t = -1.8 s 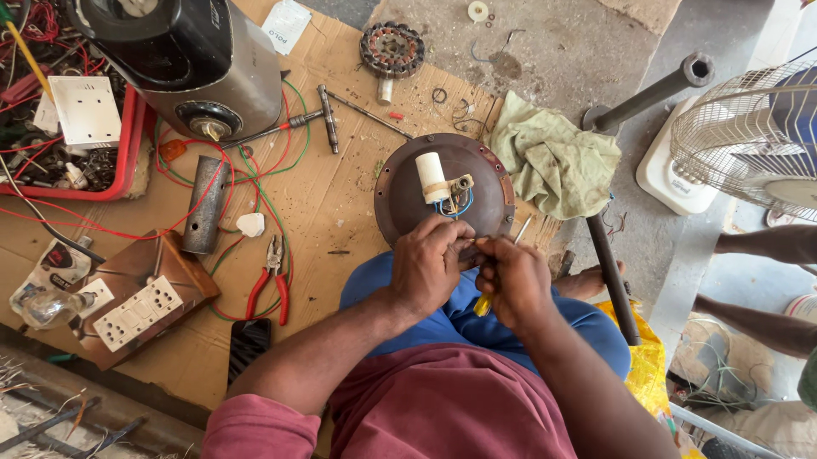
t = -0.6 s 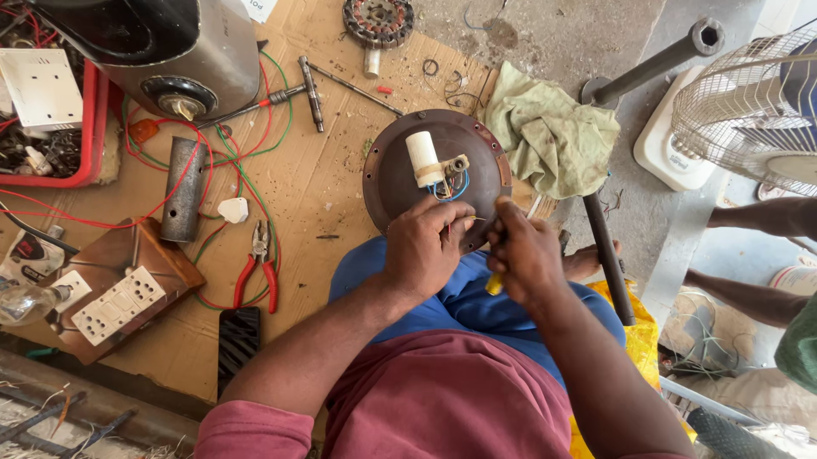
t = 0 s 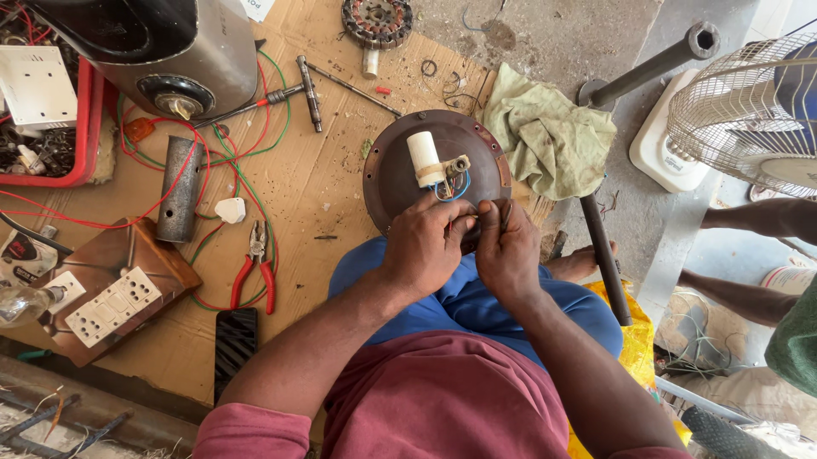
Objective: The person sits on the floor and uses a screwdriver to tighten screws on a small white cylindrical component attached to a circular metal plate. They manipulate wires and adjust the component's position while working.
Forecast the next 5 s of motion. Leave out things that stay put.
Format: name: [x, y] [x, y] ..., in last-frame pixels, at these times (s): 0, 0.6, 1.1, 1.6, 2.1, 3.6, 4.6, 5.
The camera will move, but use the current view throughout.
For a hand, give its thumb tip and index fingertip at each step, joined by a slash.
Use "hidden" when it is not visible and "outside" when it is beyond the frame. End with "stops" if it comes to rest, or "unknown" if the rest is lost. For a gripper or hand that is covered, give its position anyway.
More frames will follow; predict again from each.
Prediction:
yellow-handled screwdriver: hidden hidden [510, 226] [518, 241] [512, 236] [486, 171] [498, 208] [493, 204]
round brown fan motor with white capacitor: [437, 179] [437, 179] [437, 179] [437, 179] [437, 179] [457, 172] [471, 167] [468, 164]
left hand: [469, 217]/[471, 211] [470, 217]/[472, 209] [471, 219]/[475, 209] [469, 216]/[470, 210] [466, 215]/[469, 211] [421, 201]/[426, 187] [450, 188]/[448, 181] [450, 201]/[450, 191]
right hand: [484, 204]/[482, 218] [505, 209]/[494, 215] [491, 217]/[490, 211] [503, 211]/[489, 210] [489, 212]/[477, 213] [439, 165]/[450, 156] [515, 218]/[510, 206] [508, 216]/[503, 204]

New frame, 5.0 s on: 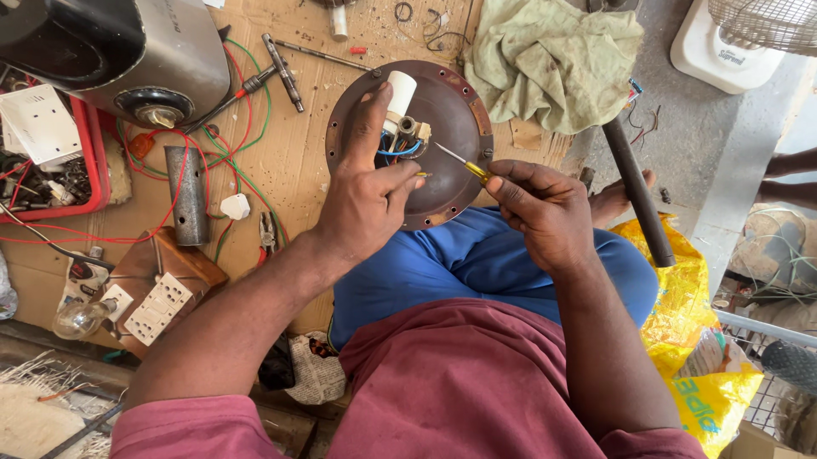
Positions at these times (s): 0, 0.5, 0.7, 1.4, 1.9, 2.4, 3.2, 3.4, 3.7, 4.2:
left hand: [422, 180]/[421, 169] [408, 164]/[405, 168] [404, 161]/[399, 168] [406, 162]/[403, 167] [405, 162]/[401, 169] [406, 164]/[407, 167] [407, 163]/[406, 168] [409, 163]/[406, 170] [412, 162]/[409, 168] [419, 159]/[413, 161]
right hand: [494, 183]/[491, 169] [494, 175]/[486, 166] [499, 169]/[484, 167] [496, 168]/[485, 192] [494, 182]/[486, 181] [484, 190]/[482, 175] [485, 178]/[481, 197] [487, 179]/[482, 180] [478, 193]/[485, 178] [491, 182]/[488, 193]

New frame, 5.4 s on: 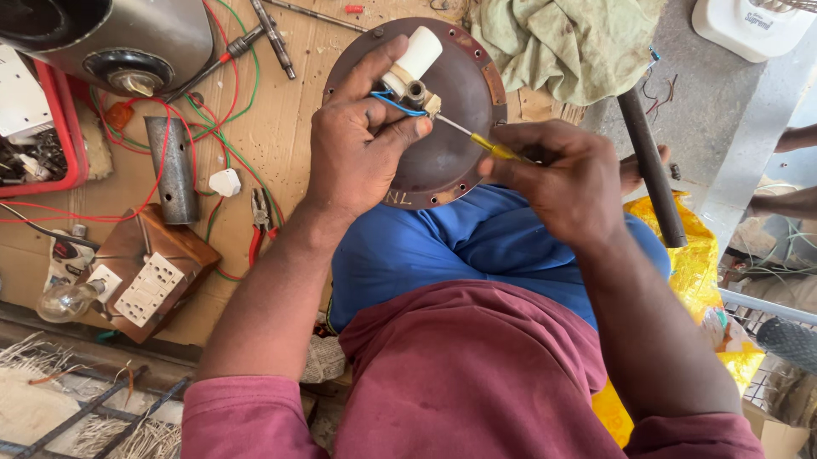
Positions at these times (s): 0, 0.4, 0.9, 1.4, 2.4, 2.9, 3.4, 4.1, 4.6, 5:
yellow-handled screwdriver: [485, 143] [484, 148] [489, 148] [488, 149] [474, 146] [468, 149] [473, 141] [481, 129] [457, 120] [456, 124]
left hand: [424, 126]/[421, 118] [423, 125]/[421, 115] [429, 136]/[422, 126] [430, 134]/[420, 131] [420, 124]/[415, 116] [415, 120]/[412, 112] [418, 122]/[411, 114] [384, 110]/[374, 92] [368, 129]/[357, 109] [388, 128]/[365, 94]
right hand: [487, 158]/[491, 143] [482, 179]/[491, 144] [494, 174]/[503, 149] [490, 175]/[501, 147] [487, 153]/[476, 144] [474, 144]/[468, 161] [475, 161]/[482, 138] [485, 149]/[472, 144] [422, 128]/[433, 109] [411, 115]/[436, 109]

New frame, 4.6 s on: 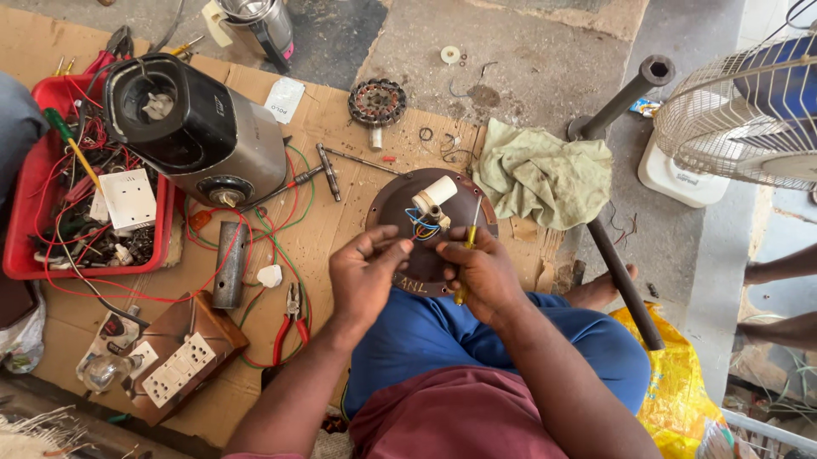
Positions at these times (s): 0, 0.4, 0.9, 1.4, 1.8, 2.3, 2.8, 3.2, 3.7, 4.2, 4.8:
yellow-handled screwdriver: [470, 242] [469, 244] [469, 244] [467, 242] [471, 234] [470, 236] [495, 244] [502, 234] [509, 233] [518, 233] [527, 234]
left hand: [405, 243]/[399, 229] [420, 244]/[405, 221] [412, 238]/[413, 231] [418, 233]/[419, 232] [419, 233]/[419, 230] [412, 226]/[411, 221] [449, 225]/[460, 214] [453, 234]/[464, 243] [470, 233]/[475, 231] [474, 231]/[470, 230] [477, 227]/[472, 229]
right hand: [444, 246]/[452, 234] [437, 236]/[455, 234] [439, 236]/[456, 236] [438, 235]/[459, 227] [437, 233]/[467, 222] [435, 235]/[458, 222] [469, 249]/[470, 246] [483, 231]/[489, 238] [489, 224]/[486, 243] [488, 215]/[485, 229] [505, 220]/[500, 219]

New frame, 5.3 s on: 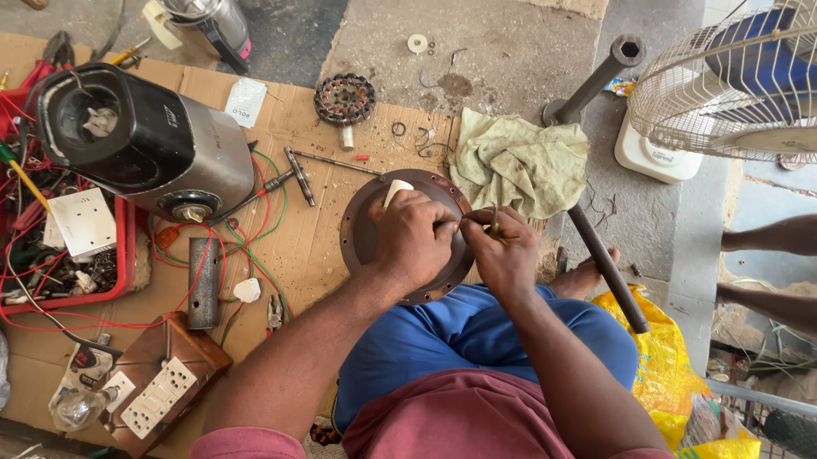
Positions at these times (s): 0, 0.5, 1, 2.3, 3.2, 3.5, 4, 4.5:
yellow-handled screwdriver: [493, 228] [501, 244] [497, 238] [493, 266] [468, 267] [465, 259] stops
left hand: [453, 226]/[448, 230] [455, 220]/[451, 222] [456, 223]/[454, 226] [418, 260]/[419, 247] [410, 254]/[414, 244] [411, 253]/[414, 242] stops
right hand: [469, 224]/[469, 217] [488, 216]/[472, 217] [474, 217]/[468, 223] [500, 267]/[494, 257] [486, 265]/[475, 262] [470, 266]/[473, 262] [469, 263]/[471, 249] [471, 261]/[475, 258]

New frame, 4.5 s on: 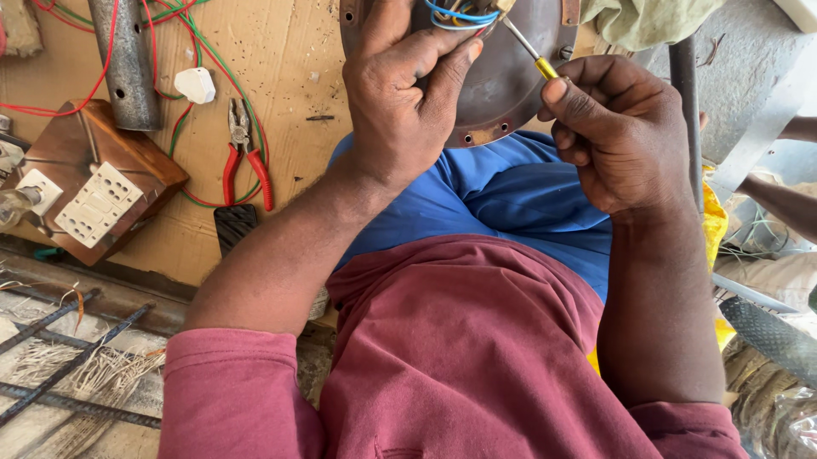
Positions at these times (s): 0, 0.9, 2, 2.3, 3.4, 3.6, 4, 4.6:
yellow-handled screwdriver: [549, 73] [548, 79] [550, 81] [542, 85] [542, 88] [538, 94] [540, 84] [580, 90]
left hand: [477, 44]/[477, 26] [479, 32]/[471, 38] [490, 30]/[485, 21] [490, 29]/[484, 21] [483, 39]/[474, 38] [482, 35]/[477, 29] [477, 37]/[472, 27] [474, 49]/[475, 36]
right hand: [555, 86]/[559, 83] [571, 72]/[550, 94] [560, 84]/[553, 83] [555, 93]/[546, 91] [557, 90]/[555, 84] [534, 117]/[548, 84] [560, 71]/[537, 102] [587, 103]/[575, 87]

